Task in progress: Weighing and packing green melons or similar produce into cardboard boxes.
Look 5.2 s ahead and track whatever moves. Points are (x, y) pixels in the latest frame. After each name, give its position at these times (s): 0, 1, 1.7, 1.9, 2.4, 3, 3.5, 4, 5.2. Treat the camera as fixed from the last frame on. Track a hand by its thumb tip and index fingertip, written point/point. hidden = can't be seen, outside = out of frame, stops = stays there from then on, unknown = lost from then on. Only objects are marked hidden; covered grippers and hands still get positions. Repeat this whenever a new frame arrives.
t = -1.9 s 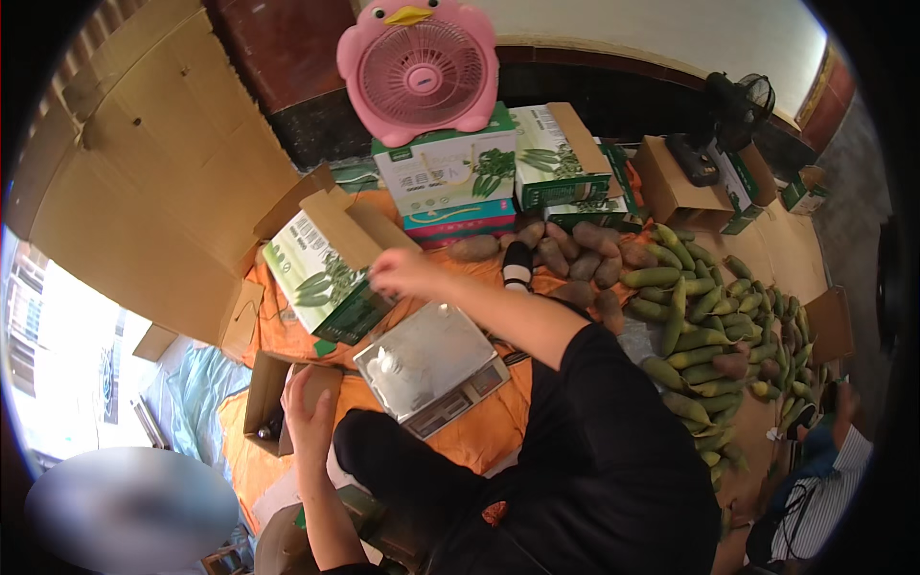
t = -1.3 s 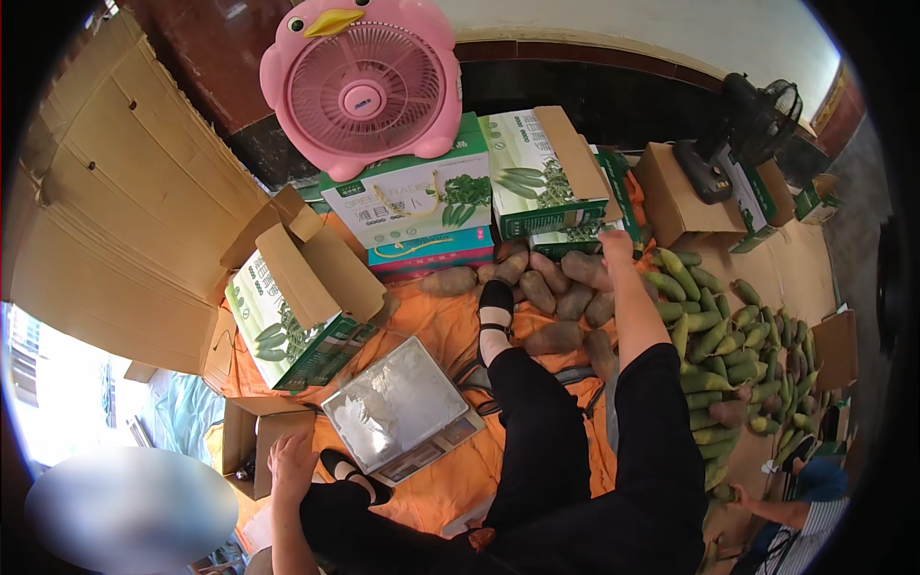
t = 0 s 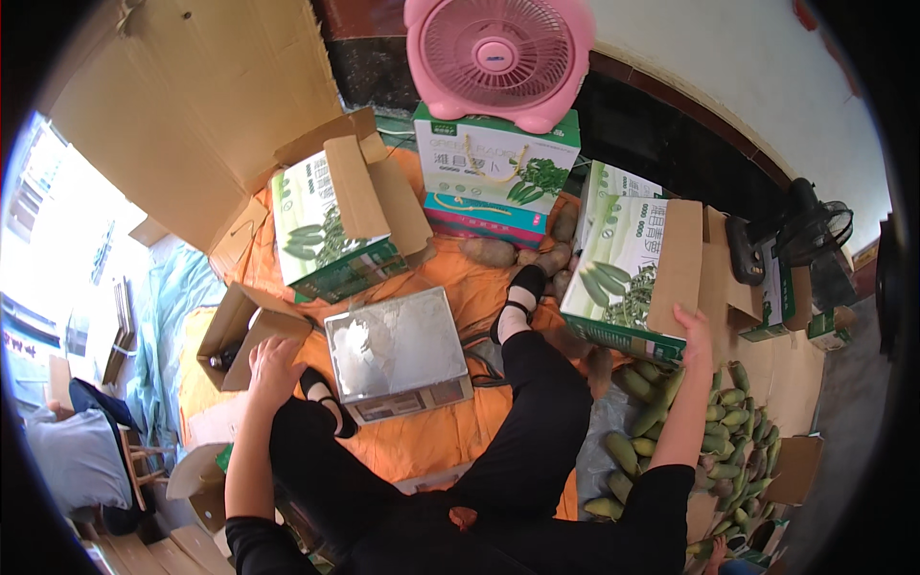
green and white cardboard box with yellow handles: (637, 276) (367, 325) (376, 337) (382, 332) (382, 332) (382, 325) (375, 333) (355, 346) (392, 337)
reddish-brown radish: hidden hidden hidden hidden (532, 459) (534, 459) (582, 396) (420, 321) hidden
left hand: (301, 369)/(295, 345) (252, 355)/(239, 335) (251, 371)/(244, 347) (315, 386)/(313, 355) (339, 386)/(335, 354) (341, 390)/(336, 377) (344, 392)/(342, 384) (349, 400)/(346, 392) (342, 395)/(341, 386)
right hand: (678, 306)/(676, 299) (484, 368)/(477, 363) (524, 341)/(521, 320) (601, 376)/(601, 362) (555, 494)/(557, 494) (517, 461)/(537, 463) (570, 409)/(590, 389) (446, 366)/(433, 304) (641, 415)/(649, 407)

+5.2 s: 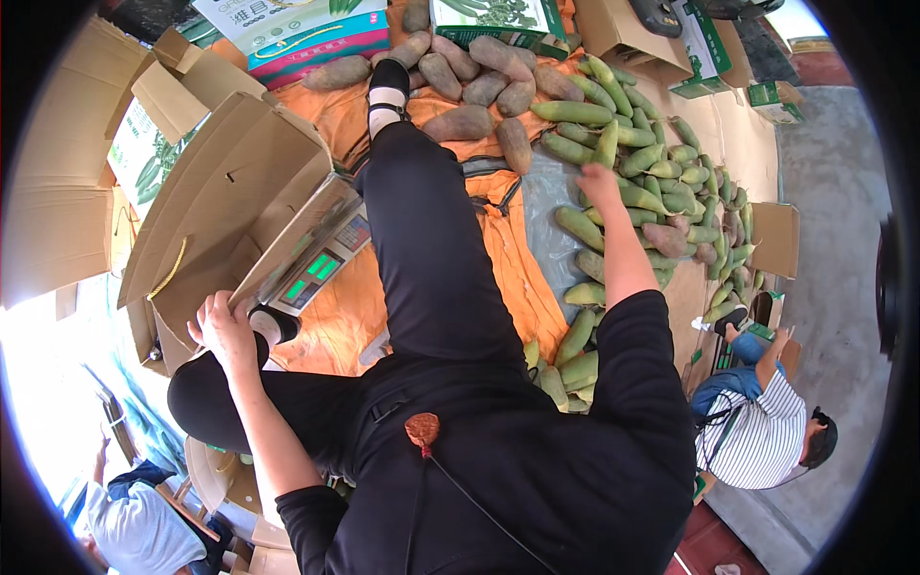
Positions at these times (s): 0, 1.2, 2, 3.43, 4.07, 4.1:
green and white cardboard box with yellow handles: (233, 213) (221, 218) (215, 233) (238, 210) stops
green radish: (578, 226) hidden (487, 56) (275, 197) stops
long green radish: (605, 148) (605, 148) hidden (592, 162) (591, 174) (590, 173)
left hand: (238, 305)/(232, 297) (241, 311)/(236, 308) (245, 307)/(241, 302) (233, 315)/(227, 312) (236, 319)/(225, 318) (235, 321)/(224, 320)
right hand: (576, 178)/(583, 169) (560, 247)/(558, 235) (532, 79)/(576, 22) (584, 174)/(597, 171) (586, 156)/(616, 157) (584, 157)/(615, 157)

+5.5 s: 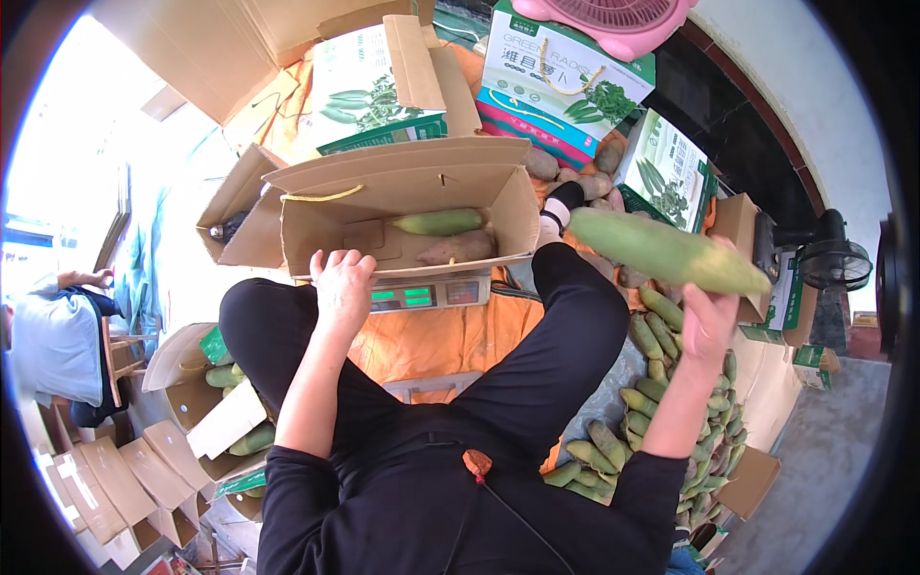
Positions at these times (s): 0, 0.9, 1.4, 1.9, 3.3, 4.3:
green and white cardboard box with yellow handles: (405, 208) (403, 212) (413, 193) (392, 190) (403, 201) (396, 209)
long green radish: (664, 250) (411, 238) stops
green radish with yellow tip: hidden hidden hidden (511, 469) (549, 440) (514, 213)
left hand: (370, 278)/(369, 272) (369, 276)/(371, 269) (358, 269)/(357, 256) (342, 263)/(340, 248) (348, 287)/(356, 256) (331, 282)/(337, 271)
right hand: (686, 287)/(714, 239) (466, 231)/(464, 206) (630, 296)/(637, 272) (548, 441)/(554, 434) (567, 430)/(565, 432) (624, 222)/(604, 220)

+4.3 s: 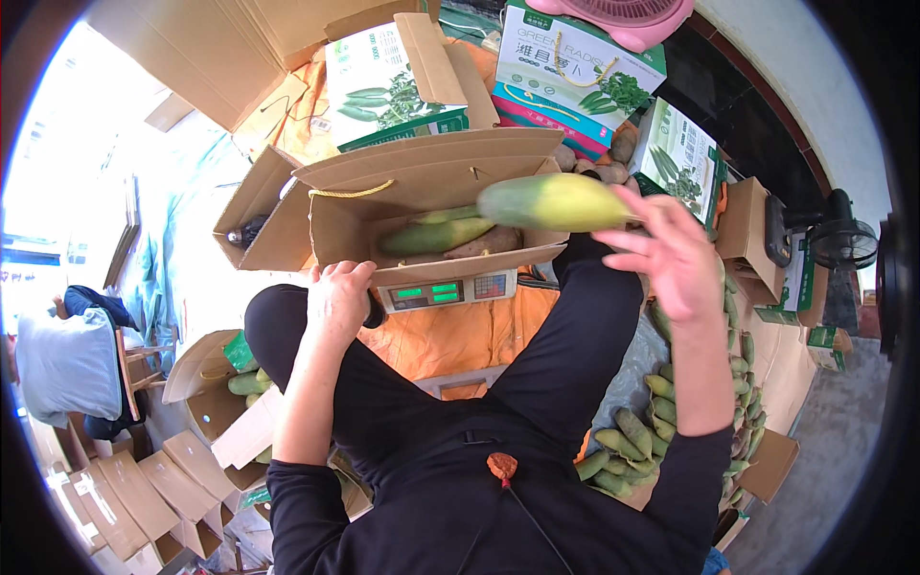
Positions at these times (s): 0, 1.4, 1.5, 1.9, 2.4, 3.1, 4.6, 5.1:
green and white cardboard box with yellow handles: (428, 204) (423, 195) (417, 191) (432, 190) (435, 191) (432, 201) (439, 192) (420, 184)
green radish with yellow tip: (553, 203) (403, 218) stops
green radish: hidden (542, 499) (542, 499) (539, 494) (579, 469) (654, 210) hidden hidden
left hand: (365, 280)/(370, 269) (338, 262)/(344, 239) (333, 261)/(338, 238) (346, 268)/(353, 244) (361, 279)/(367, 257) (368, 287)/(373, 263) (347, 273)/(356, 252) (341, 260)/(345, 239)
right hand: (659, 208)/(640, 207) (565, 470)/(572, 467) (551, 482)/(561, 478) (543, 489)/(552, 483) (572, 469)/(591, 463) (705, 256)/(731, 229) (655, 317)/(657, 305) (560, 445)/(561, 443)

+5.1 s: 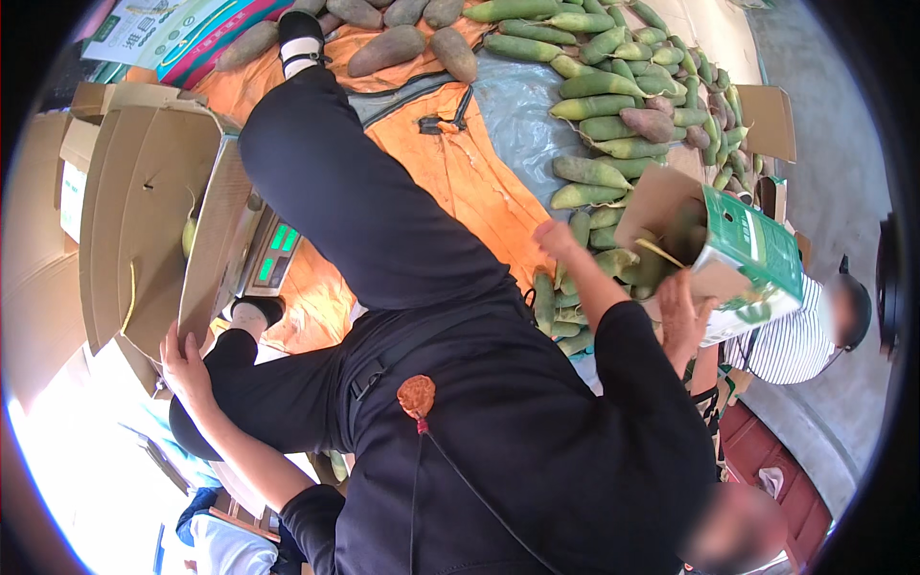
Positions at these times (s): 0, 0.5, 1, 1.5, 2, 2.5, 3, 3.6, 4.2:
green radish: hidden hidden hidden hidden hidden (583, 161) outside (194, 171) (194, 171)
left hand: (184, 335)/(172, 321) (190, 341)/(178, 323) (190, 337)/(178, 319) (192, 337)/(179, 319) (201, 332)/(189, 316) (201, 334)/(188, 319) (202, 330)/(190, 315) (198, 335)/(185, 319) (196, 338)/(182, 319)
right hand: (533, 238)/(533, 236) (485, 233)/(486, 227) (493, 224)/(492, 212) (534, 213)/(529, 203) (556, 186)/(559, 190) (601, 129)/(598, 144) unknown

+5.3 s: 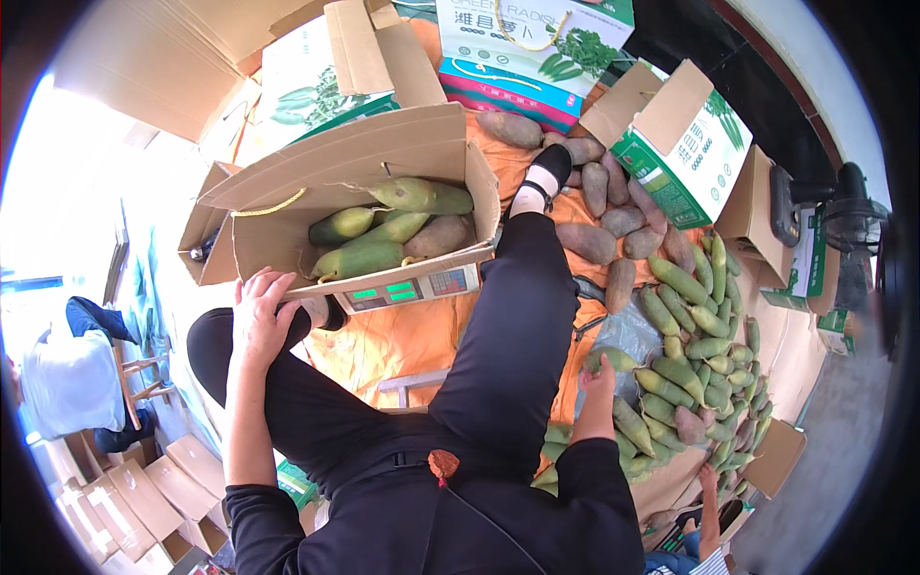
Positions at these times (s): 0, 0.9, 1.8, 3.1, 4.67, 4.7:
green and white cardboard box with yellow handles: (359, 198) (351, 206) (355, 197) (356, 201) (330, 213) (330, 214)
green radish: (611, 359) (529, 181) (420, 226) stops
left hand: (293, 304)/(287, 276) (302, 301)/(298, 276) (290, 295)/(290, 270) (289, 304)/(287, 276) (280, 286)/(273, 264) (280, 286)/(273, 264)
right hand: (602, 353)/(597, 361) (626, 224)/(572, 180) (585, 308)/(581, 298) (511, 288)/(521, 291) (391, 229)/(374, 176) (402, 222)/(389, 167)

